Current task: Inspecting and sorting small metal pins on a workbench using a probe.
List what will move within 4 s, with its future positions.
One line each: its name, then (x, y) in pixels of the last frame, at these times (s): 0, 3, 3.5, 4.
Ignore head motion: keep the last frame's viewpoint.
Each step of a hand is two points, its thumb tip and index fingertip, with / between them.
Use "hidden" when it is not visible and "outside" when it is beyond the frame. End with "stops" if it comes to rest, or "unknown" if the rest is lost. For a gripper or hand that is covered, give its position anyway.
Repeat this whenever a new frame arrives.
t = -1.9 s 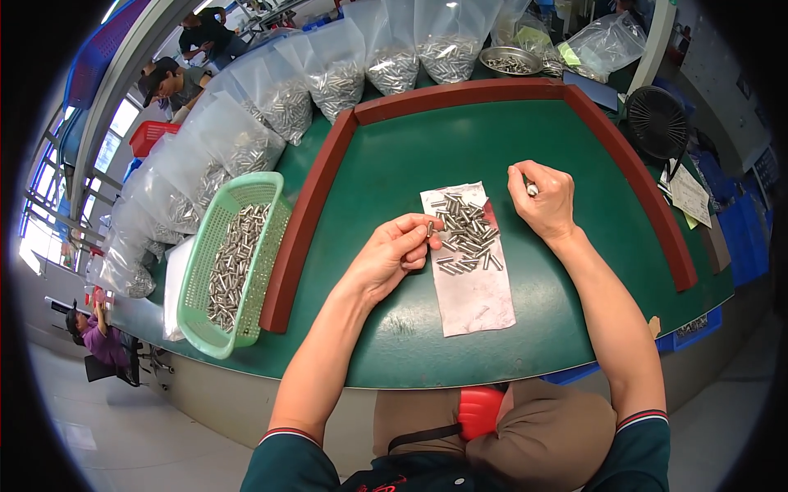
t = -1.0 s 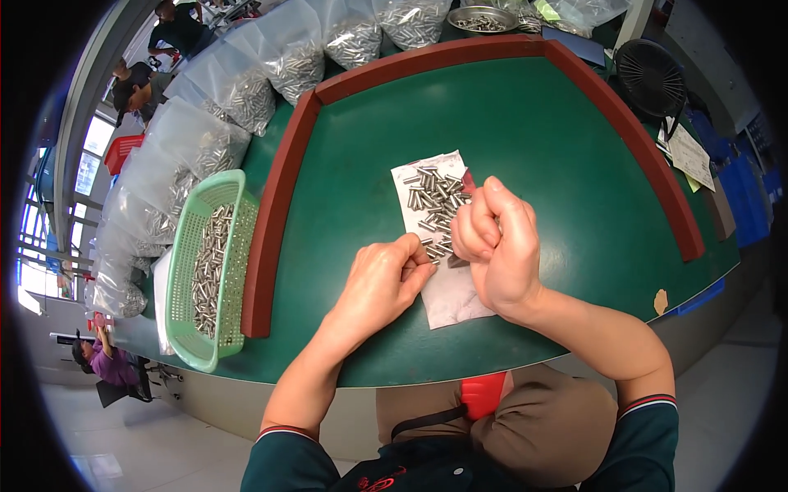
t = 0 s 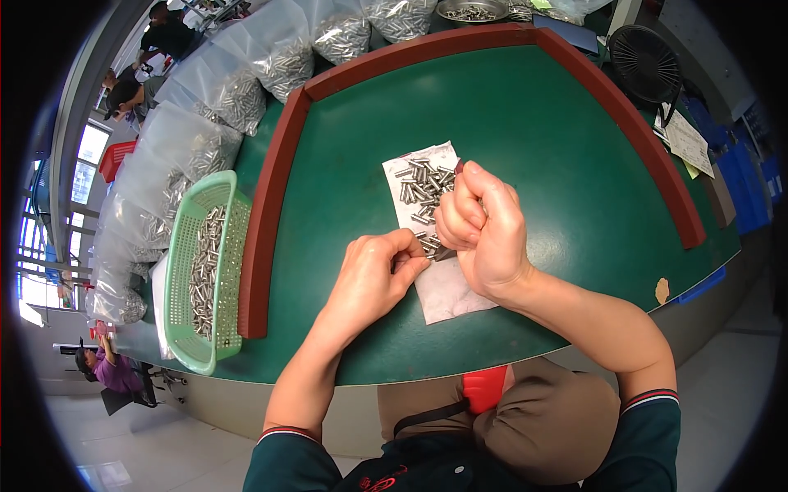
small metal pin: hidden (413, 237) (397, 218) (402, 219)
left hand: (421, 264)/(409, 262) (410, 247)/(403, 237) (387, 217)/(397, 214) (395, 219)/(403, 220)

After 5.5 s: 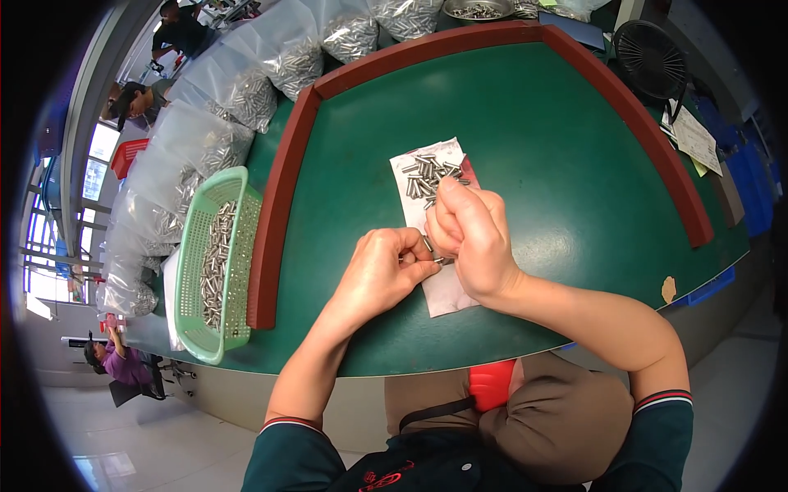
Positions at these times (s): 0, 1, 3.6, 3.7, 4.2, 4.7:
dark flat-bladed probe tool: (449, 258) (507, 166) hidden hidden hidden hidden
small metal pin: (438, 261) (427, 248) hidden hidden hidden hidden
left hand: (428, 268)/(416, 266) (416, 254)/(407, 242) (418, 232)/(411, 236) (411, 224)/(404, 230) (390, 208)/(403, 219) (394, 209)/(407, 217)
right hand: (443, 186)/(460, 237) (536, 99)/(553, 127) unknown

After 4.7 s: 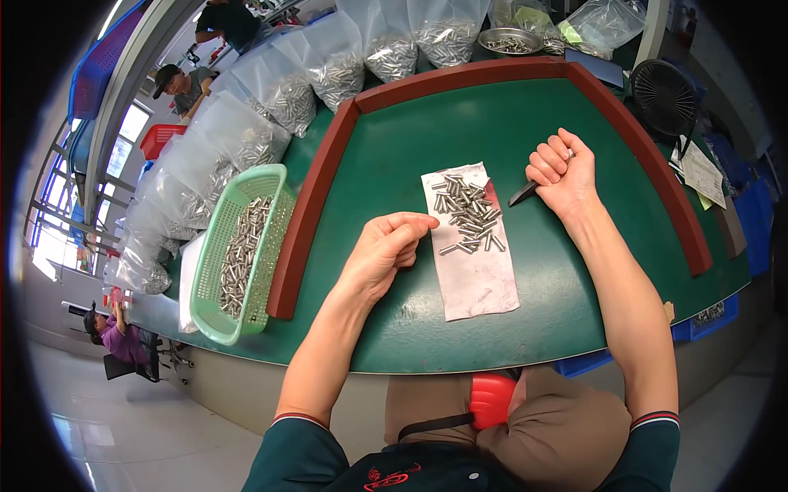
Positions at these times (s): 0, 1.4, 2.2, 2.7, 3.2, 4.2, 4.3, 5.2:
dark flat-bladed probe tool: hidden (528, 186) (523, 187) (523, 191) (525, 191) (461, 245) (461, 245) (480, 219)
small metal pin: hidden hidden (443, 250) (434, 215) (436, 210) (449, 252) (449, 253) (435, 232)
left hand: (419, 219)/(429, 228) (177, 328)/(183, 326) (419, 273)/(412, 260) (430, 219)/(430, 219) (429, 213)/(434, 214) (437, 257)/(433, 253) (437, 258)/(434, 253) (428, 235)/(425, 235)

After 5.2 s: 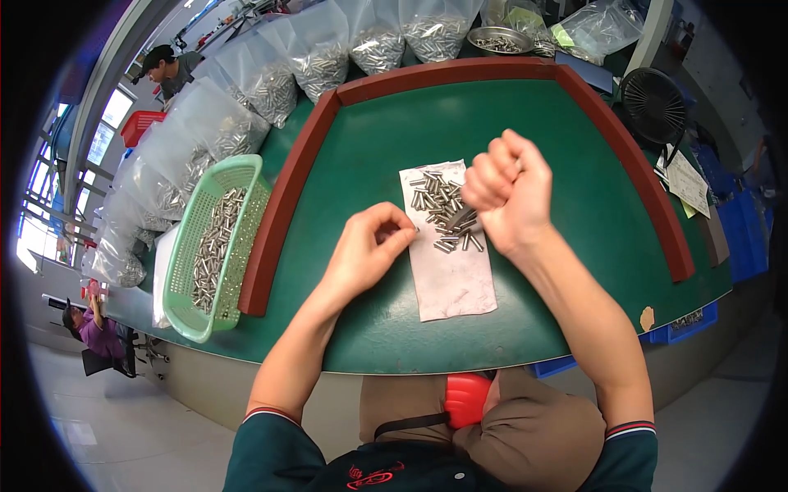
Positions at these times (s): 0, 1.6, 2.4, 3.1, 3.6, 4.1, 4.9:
dark flat-bladed probe tool: (464, 219) hidden (450, 250) (445, 250) (500, 192) (497, 195) (494, 199)
small metal pin: hidden (419, 205) (434, 256) (435, 254) (406, 222) hidden hidden
left hand: (409, 232)/(406, 232) (418, 210)/(414, 204) (424, 259)/(415, 254) (424, 259)/(417, 253) (398, 212)/(407, 218) (402, 210)/(408, 195) (407, 229)/(405, 218)

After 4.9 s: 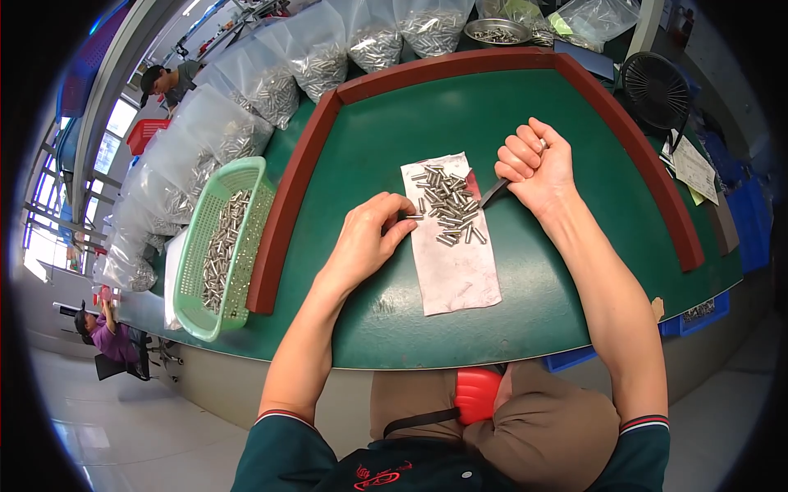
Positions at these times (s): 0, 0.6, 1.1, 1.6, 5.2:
dark flat-bladed probe tool: (495, 192) (455, 247) (449, 244) (445, 245) (505, 184)
small metal pin: (414, 218) (431, 251) (433, 251) (435, 249) hidden
left hand: (409, 225)/(407, 214) (424, 256)/(413, 253) (424, 255)/(412, 254) (424, 256)/(413, 253) (405, 202)/(414, 199)
right hand: (526, 121)/(539, 152) (480, 168)/(489, 219) (479, 167)/(485, 217) (454, 166)/(461, 216) (538, 122)/(550, 149)

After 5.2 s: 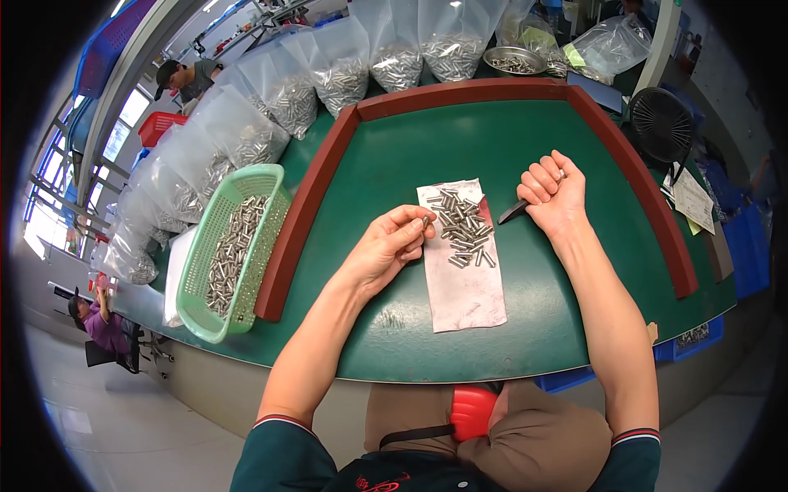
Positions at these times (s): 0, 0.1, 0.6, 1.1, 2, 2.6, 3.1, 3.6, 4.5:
dark flat-bladed probe tool: (513, 210) (513, 211) (468, 265) (464, 266) (503, 223) (519, 204) (518, 205) (518, 205) hidden
small metal pin: (426, 223) (429, 225) (447, 270) (446, 273) (422, 238) hidden hidden hidden hidden
small metal pin: hidden hidden hidden hidden hidden (454, 264) (442, 241) (443, 253) (423, 238)
left hand: (420, 222)/(428, 220) (424, 227)/(432, 227) (438, 274)/(426, 272) (437, 275)/(426, 275) (418, 234)/(431, 234) (448, 271)/(441, 262) (427, 238)/(427, 236) (440, 254)/(440, 242) (421, 227)/(430, 230)
right hand: (549, 152)/(558, 179) (551, 151)/(560, 180) (495, 188)/(503, 236) (491, 192)/(495, 239) unknown

